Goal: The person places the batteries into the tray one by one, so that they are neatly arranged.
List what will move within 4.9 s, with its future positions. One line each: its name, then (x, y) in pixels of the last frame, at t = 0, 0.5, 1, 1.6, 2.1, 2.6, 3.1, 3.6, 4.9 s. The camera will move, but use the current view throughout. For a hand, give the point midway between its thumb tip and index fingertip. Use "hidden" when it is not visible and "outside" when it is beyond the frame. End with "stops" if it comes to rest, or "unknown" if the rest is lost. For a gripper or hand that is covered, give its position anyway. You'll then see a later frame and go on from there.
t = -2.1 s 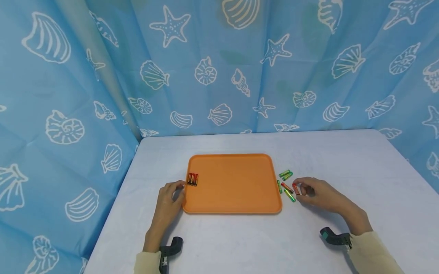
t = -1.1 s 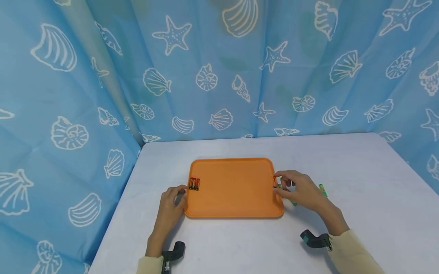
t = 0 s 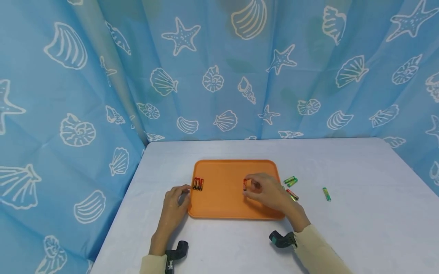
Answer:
red and black battery: (245, 184) (233, 186) (223, 186) (215, 186) (209, 185) (206, 184) stops
right hand: (246, 186) (234, 187) (225, 188) (217, 187) (212, 186) (208, 184) (210, 185) (234, 185) (292, 189)

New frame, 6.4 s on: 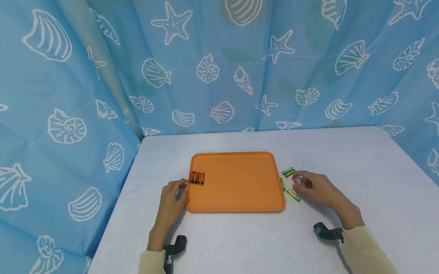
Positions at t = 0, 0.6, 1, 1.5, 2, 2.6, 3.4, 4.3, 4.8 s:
red and black battery: (296, 182) (295, 183) (292, 182) (291, 181) (291, 182) (289, 181) (278, 177) (242, 178) (232, 179)
right hand: (295, 181) (295, 183) (294, 186) (294, 185) (293, 181) (289, 182) (278, 178) (244, 179) (234, 180)

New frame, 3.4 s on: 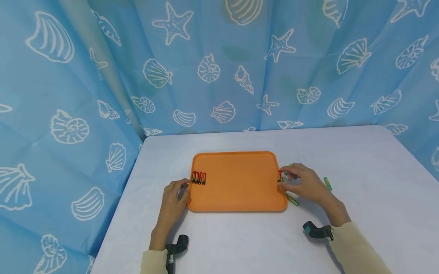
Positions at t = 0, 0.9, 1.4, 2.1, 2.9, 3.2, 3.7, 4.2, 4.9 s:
red and black battery: (280, 177) (243, 177) (234, 179) (220, 179) (210, 178) stops
right hand: (280, 178) (246, 179) (236, 180) (222, 180) (214, 180) (213, 179) (212, 179) (222, 174) (276, 183)

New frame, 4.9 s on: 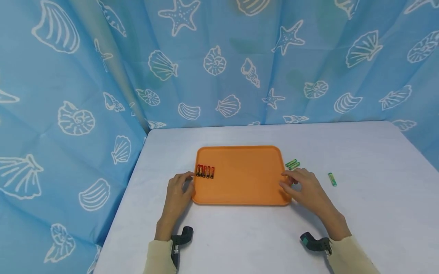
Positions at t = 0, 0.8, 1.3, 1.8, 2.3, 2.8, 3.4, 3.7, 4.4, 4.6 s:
green battery: (296, 193) (295, 192) (297, 192) (297, 192) (296, 193) (296, 187) (272, 178) (260, 173) (239, 172) (233, 171)
right hand: (281, 178) (297, 192) (303, 187) (297, 192) (295, 194) (295, 188) (273, 179) (262, 174) (240, 174) (234, 173)

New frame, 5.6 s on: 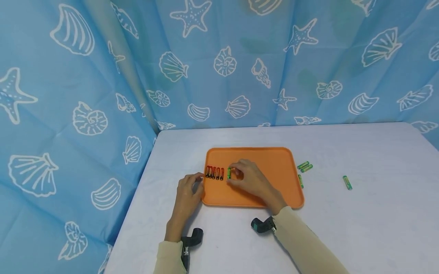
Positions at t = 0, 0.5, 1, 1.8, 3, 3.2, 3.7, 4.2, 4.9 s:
right hand: (231, 175) (230, 175) (229, 175) (250, 174) (304, 181) (302, 181) (303, 181) stops

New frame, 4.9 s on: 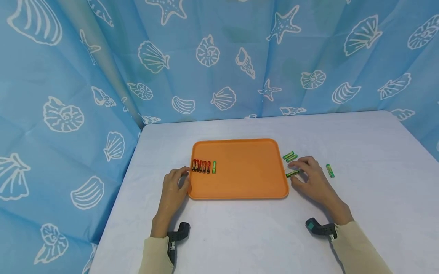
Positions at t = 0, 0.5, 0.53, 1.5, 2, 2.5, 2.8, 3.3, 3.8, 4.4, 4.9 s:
green battery: (293, 174) (292, 173) (292, 172) (295, 173) (289, 173) (289, 174) (291, 170) (273, 167) (252, 167) (227, 168) (219, 168)
right hand: (291, 171) (294, 172) (295, 172) (297, 166) (291, 172) (290, 173) (290, 170) (273, 166) (253, 167) (229, 168) (222, 168)

